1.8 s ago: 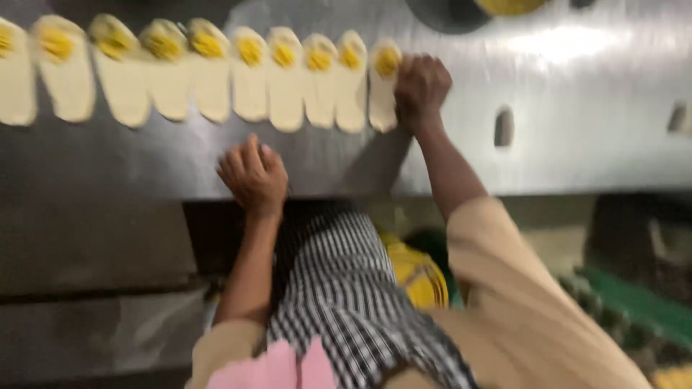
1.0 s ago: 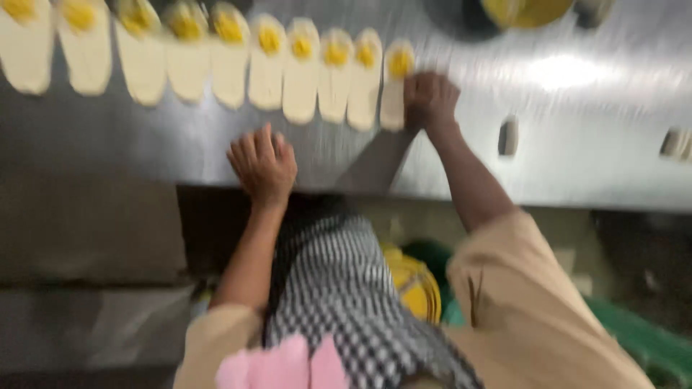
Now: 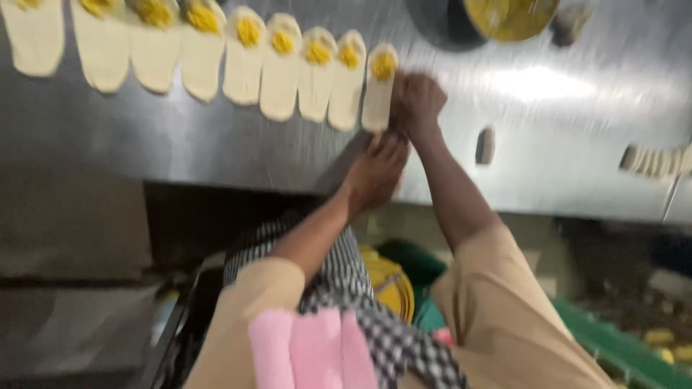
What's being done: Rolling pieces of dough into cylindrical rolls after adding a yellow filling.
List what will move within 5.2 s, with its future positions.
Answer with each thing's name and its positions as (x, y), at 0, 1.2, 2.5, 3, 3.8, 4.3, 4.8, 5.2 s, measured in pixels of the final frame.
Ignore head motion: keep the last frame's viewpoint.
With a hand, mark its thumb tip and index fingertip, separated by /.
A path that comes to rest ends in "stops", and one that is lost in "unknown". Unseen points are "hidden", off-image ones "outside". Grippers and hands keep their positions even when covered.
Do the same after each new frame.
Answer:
dough piece with yellow filling: hidden (382, 190) (511, 155) stops
dough piece with yellow filling: (378, 89) (378, 89) (378, 89) (389, 106) (387, 96) (380, 109) (396, 122) (398, 125)
left hand: (401, 184)/(406, 152) (261, 145)/(243, 129) (378, 66)/(391, 50) (395, 77)/(405, 71) (398, 92)/(393, 85) (383, 146)/(389, 133) (395, 172)/(403, 138) (400, 184)/(408, 145)
right hand: (403, 75)/(406, 82) (354, 215)/(379, 186) (469, 129)/(470, 122) (423, 87)/(419, 83) (396, 105)/(404, 96) (397, 47)/(400, 45) (401, 55)/(405, 63) (402, 69)/(404, 78)

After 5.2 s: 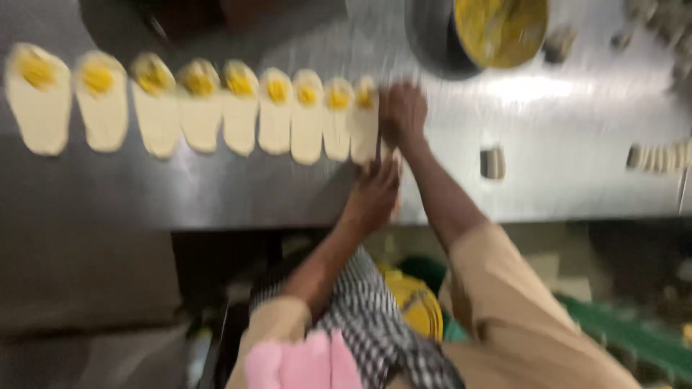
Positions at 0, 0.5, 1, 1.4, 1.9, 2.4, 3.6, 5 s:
dough piece with yellow filling: (390, 149) (396, 152) (396, 154) hidden hidden hidden (450, 168) (515, 160)
dough piece with yellow filling: (364, 121) (364, 121) (364, 121) (364, 121) (364, 121) (364, 121) (364, 121) (412, 131)
left hand: (399, 201)/(400, 167) (400, 207)/(401, 174) (399, 207)/(400, 175) (333, 192)/(329, 176) (254, 172)/(240, 165) (254, 171)/(240, 161) (248, 171)/(241, 165) (409, 116)/(415, 96)
right hand: (386, 102)/(389, 108) (384, 103)/(392, 114) (387, 94)/(395, 100) (392, 112)/(395, 121) (396, 112)/(401, 124) (396, 112)/(400, 126) (458, 166)/(467, 160) (420, 125)/(426, 104)

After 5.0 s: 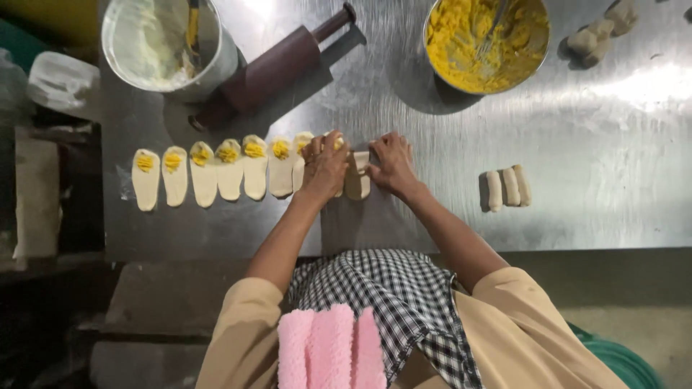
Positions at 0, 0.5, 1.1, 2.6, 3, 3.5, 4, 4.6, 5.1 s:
dough piece with yellow filling: (358, 173) (358, 167) (363, 167) (366, 173) (358, 175) (359, 177) (363, 179) (376, 189) hidden
left hand: (347, 162)/(347, 145) (353, 159)/(353, 147) (357, 187)/(355, 164) (370, 212)/(370, 188) (367, 218)/(363, 192) (366, 219)/(361, 193) (376, 228)/(370, 200) (355, 235)/(360, 214) (209, 215)/(203, 212)
right hand: (369, 167)/(371, 148) (366, 169)/(364, 165) (360, 157)/(363, 145) (353, 122)/(370, 134) (357, 121)/(368, 129) (366, 127)/(376, 137) (370, 129)/(375, 147) (373, 144)/(381, 158) (359, 143)/(368, 150)

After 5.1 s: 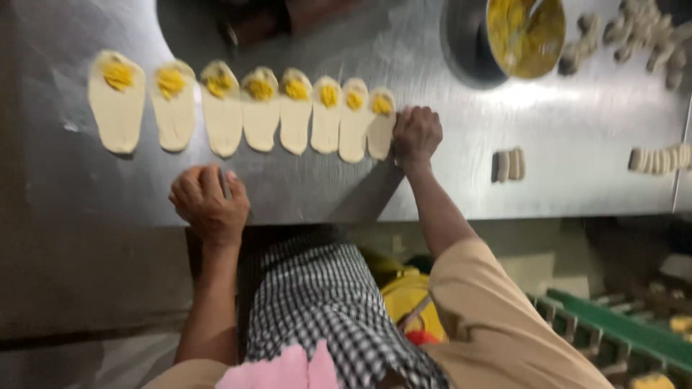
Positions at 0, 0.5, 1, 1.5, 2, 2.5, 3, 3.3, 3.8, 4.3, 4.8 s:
dough piece with yellow filling: (381, 124) (381, 124) (381, 124) (381, 124) (381, 124) (381, 124) (409, 145) (441, 159) (422, 147) (436, 140) (427, 146)
left hand: (222, 172)/(214, 166) (222, 168)/(216, 166) (226, 173)/(222, 173) (221, 175)/(217, 174) (235, 168)/(237, 163) (410, 142)/(408, 128) (410, 182)/(413, 172) (450, 204)/(458, 190) (417, 125)/(426, 108) (426, 155)/(440, 143) (420, 135)/(428, 128)
right hand: (409, 108)/(409, 116) (403, 116)/(407, 138) (397, 132)/(411, 129) (389, 139)/(416, 118) (467, 174)/(473, 170) (437, 110)/(433, 98) (404, 118)/(406, 111) (449, 141)/(450, 135) (439, 118)/(434, 110) (456, 160)/(450, 143) (445, 119)/(446, 114)

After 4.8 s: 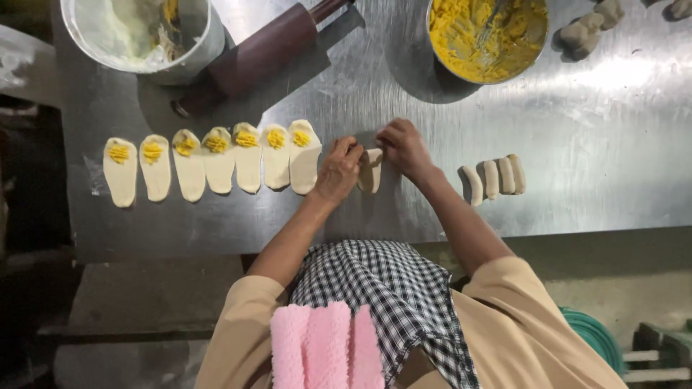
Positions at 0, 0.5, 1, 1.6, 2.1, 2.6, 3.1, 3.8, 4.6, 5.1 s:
left hand: (355, 160)/(361, 153) (356, 153)/(359, 139) (360, 152)/(359, 148) (361, 158)/(355, 153) (363, 168)/(366, 160) (375, 205)/(380, 185) (371, 217)/(375, 192) (374, 217)/(376, 190) (262, 209)/(258, 200) (221, 198)/(217, 199)
right hand: (381, 141)/(380, 137) (442, 127)/(441, 119) (385, 152)/(388, 148) (375, 164)/(381, 159) (374, 176)/(371, 164) (352, 127)/(373, 120) (367, 148)/(378, 130) (356, 116)/(370, 132) (355, 129)/(366, 136) (367, 137)/(378, 159)

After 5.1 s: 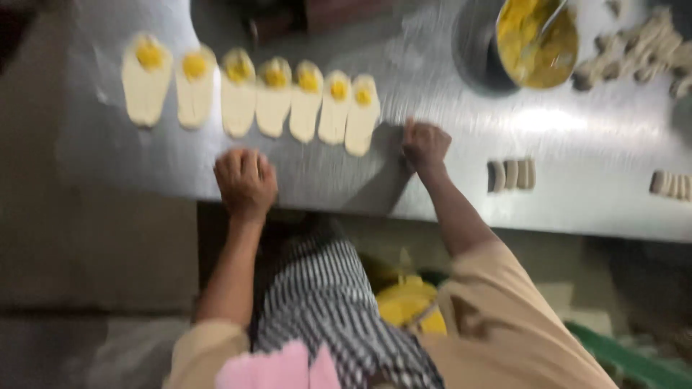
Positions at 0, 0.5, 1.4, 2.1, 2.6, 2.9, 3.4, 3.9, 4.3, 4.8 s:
dough piece with yellow filling: hidden hidden (407, 198) (519, 179) (535, 156) (529, 156) (549, 176) stops
dough piece with yellow filling: (362, 115) (362, 115) (362, 115) (362, 115) (362, 115) (362, 115) (362, 115) (362, 115) (384, 122) (388, 131)
left hand: (262, 158)/(258, 159) (270, 164)/(264, 163) (276, 161)/(267, 160) (279, 161)/(277, 159) (277, 164)/(274, 161) (273, 162)/(271, 160) (276, 163)/(276, 159) (380, 89)/(386, 79) (369, 98)/(379, 91) (380, 166)/(385, 158)
right hand: (410, 119)/(416, 143) (404, 130)/(405, 134) (388, 204)/(414, 181) (490, 181)/(493, 180) (495, 161)/(521, 156) (489, 166)/(506, 163) (497, 182)/(525, 181) (417, 103)/(418, 85) (397, 97)/(398, 82) (396, 105)/(392, 99)

